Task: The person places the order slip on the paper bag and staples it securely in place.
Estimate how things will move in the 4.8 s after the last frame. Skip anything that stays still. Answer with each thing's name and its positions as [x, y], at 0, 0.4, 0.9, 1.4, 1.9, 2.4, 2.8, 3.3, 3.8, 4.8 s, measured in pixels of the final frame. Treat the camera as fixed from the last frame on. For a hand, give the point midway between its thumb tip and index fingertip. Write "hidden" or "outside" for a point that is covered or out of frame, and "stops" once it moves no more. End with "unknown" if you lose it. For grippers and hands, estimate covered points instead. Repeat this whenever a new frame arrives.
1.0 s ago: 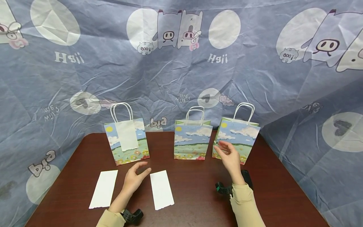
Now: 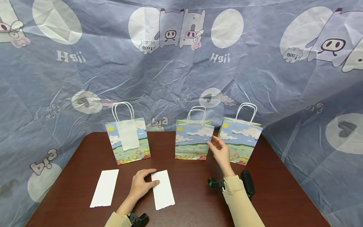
landscape-print paper bag: [193, 142] [193, 142] [192, 142] [192, 142] [191, 146] [188, 151] [185, 156] [184, 160] [181, 163] [180, 166]
white paper order slip: [163, 189] [163, 189] [161, 191] [161, 192] [167, 185] [171, 161] [174, 158] [177, 156] [180, 160] [179, 163]
left hand: [161, 175] [162, 177] [163, 178] [162, 175] [165, 169] [172, 155] [175, 150] [179, 149] [180, 151] [179, 153]
right hand: [214, 139] [213, 140] [212, 140] [212, 142] [212, 145] [208, 152] [207, 155] [205, 159] [202, 163] [202, 148]

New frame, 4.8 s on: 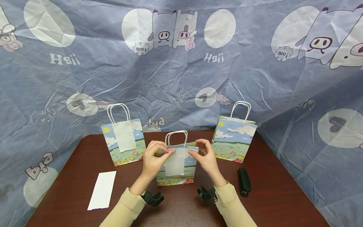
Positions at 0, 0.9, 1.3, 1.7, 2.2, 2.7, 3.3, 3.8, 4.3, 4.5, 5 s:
landscape-print paper bag: [176, 165] [176, 166] [175, 168] [175, 169] [174, 171] [174, 172] stops
white paper order slip: [175, 162] [175, 162] [176, 163] [176, 165] [175, 166] [175, 169] stops
left hand: [175, 153] [173, 151] [170, 151] [170, 155] [170, 157] [170, 159] stops
right hand: [197, 147] [189, 149] [189, 151] [189, 153] [188, 155] [188, 157] [192, 158] [222, 152] [238, 161] [242, 164] [245, 166]

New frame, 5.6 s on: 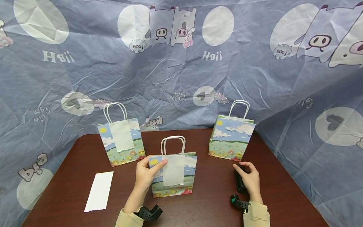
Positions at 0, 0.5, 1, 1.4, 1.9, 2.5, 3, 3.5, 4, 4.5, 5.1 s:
black stapler: [240, 180] [238, 178] [230, 173] [219, 163] [213, 157] [206, 150] [193, 151] [183, 150] [177, 147] [172, 145] [172, 144]
right hand: [241, 164] [242, 162] [235, 156] [221, 149] [215, 141] [208, 133] [196, 132] [188, 132] [180, 132] [172, 135] [172, 135]

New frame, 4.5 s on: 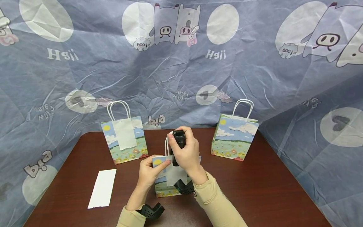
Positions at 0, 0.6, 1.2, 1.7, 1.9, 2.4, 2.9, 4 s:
landscape-print paper bag: [176, 175] [177, 176] [178, 175] [179, 175] [179, 176] [179, 177] [177, 174] [172, 163]
white paper order slip: [176, 173] [176, 173] [176, 174] [177, 172] [177, 172] [180, 170] [178, 168] [172, 158]
black stapler: [178, 145] [178, 144] [177, 143] [179, 142] [178, 141] [182, 145] [190, 149] [219, 156]
left hand: [171, 161] [172, 161] [177, 158] [180, 159] [180, 158] [174, 163] [164, 172] [156, 158]
right hand: [176, 134] [176, 134] [175, 134] [176, 134] [175, 133] [180, 132] [190, 133] [227, 141]

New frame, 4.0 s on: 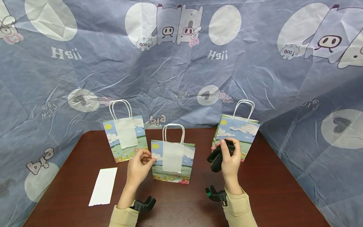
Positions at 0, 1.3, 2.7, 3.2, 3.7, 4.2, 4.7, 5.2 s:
landscape-print paper bag: [172, 162] [166, 147] [165, 143] stops
white paper order slip: [172, 157] [166, 142] [166, 137] stops
white paper order slip: [103, 186] [103, 186] [103, 186] [103, 186] [103, 186] [103, 186] [114, 185] [115, 185]
black stapler: [220, 156] [240, 169] [241, 175] [240, 176] stops
left hand: [157, 157] [153, 146] [136, 150] [122, 158] [112, 166] [114, 171] stops
right hand: [228, 141] [248, 155] [249, 159] [249, 161] [250, 163] [250, 162] [251, 161] [253, 155]

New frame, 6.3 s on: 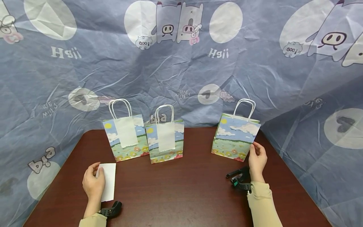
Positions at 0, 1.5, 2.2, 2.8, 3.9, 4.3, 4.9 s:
landscape-print paper bag: [235, 138] [224, 144] [213, 147] [206, 151] [192, 155] [189, 156] [183, 160]
white paper order slip: [108, 182] [118, 168] [126, 173] [133, 170] [162, 168] [165, 165] [166, 164]
left hand: [102, 166] [118, 156] [132, 155] [143, 154] [165, 154] stops
right hand: [258, 144] [246, 147] [236, 148] [228, 151] [216, 154] [212, 156] [206, 160]

